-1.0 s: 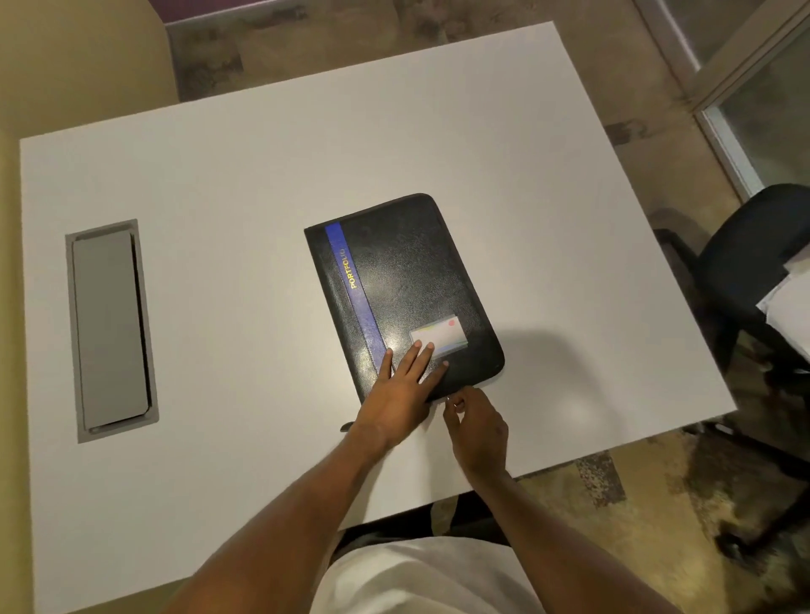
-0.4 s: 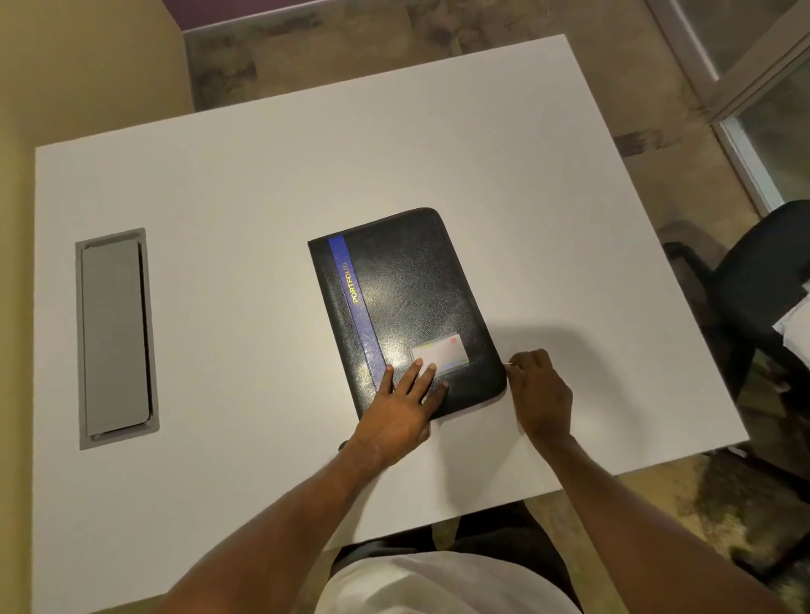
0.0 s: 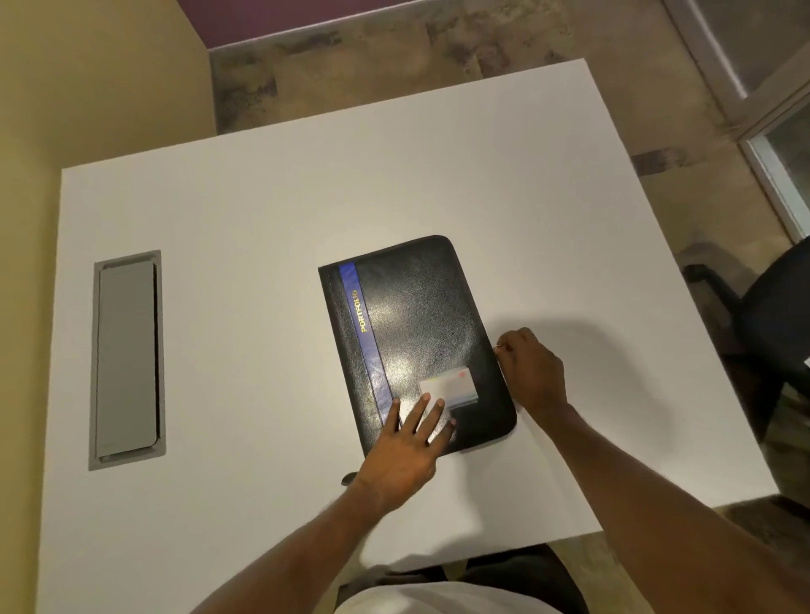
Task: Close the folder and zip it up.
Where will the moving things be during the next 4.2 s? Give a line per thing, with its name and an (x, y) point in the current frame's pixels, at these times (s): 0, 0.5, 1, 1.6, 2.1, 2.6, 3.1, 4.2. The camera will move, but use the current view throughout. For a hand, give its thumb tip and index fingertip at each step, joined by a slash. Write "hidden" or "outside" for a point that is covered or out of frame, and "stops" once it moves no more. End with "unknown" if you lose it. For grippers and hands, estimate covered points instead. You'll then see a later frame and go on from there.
left hand: (428, 458)/(444, 419) (419, 463)/(437, 418) (416, 339)/(413, 315) (387, 243)/(375, 240) (402, 239)/(391, 242) (401, 244)/(390, 240) (408, 248)/(401, 241) (410, 249)/(409, 240)
right hand: (503, 348)/(503, 352) (484, 302)/(486, 304) (474, 293)/(478, 297) (476, 286)/(476, 292) (479, 290)/(477, 292) (478, 277)/(475, 281) (468, 243)/(467, 248) (381, 235)/(374, 239)

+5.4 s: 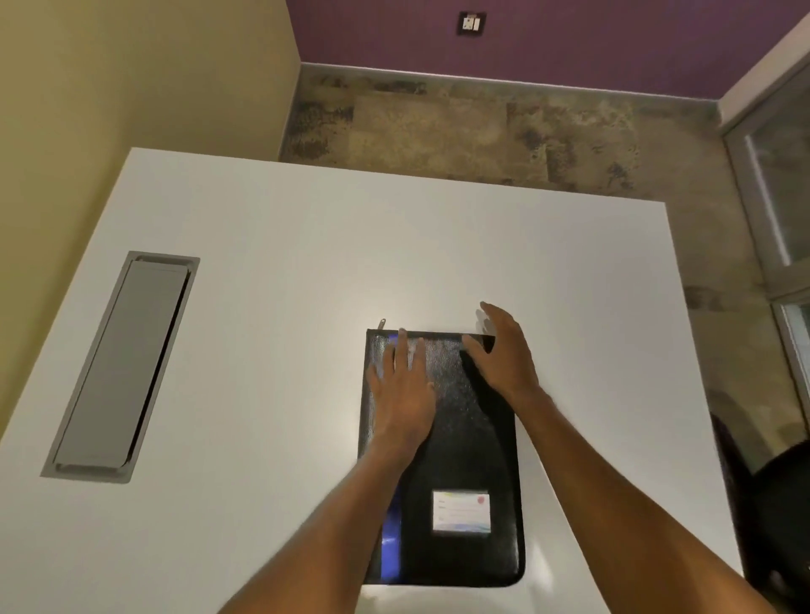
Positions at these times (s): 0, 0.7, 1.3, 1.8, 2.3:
black zip portfolio folder with blue stripe: (442, 451) (440, 457) (359, 392) (306, 330) (306, 330)
left hand: (428, 382)/(417, 340) (388, 449)/(364, 439) (302, 380)/(287, 364) (252, 317)/(246, 308) (256, 339)/(249, 332)
right hand: (464, 337)/(483, 307) (487, 480)/(510, 453) (409, 418)/(434, 388) (354, 352)/(378, 331) (359, 366)/(378, 346)

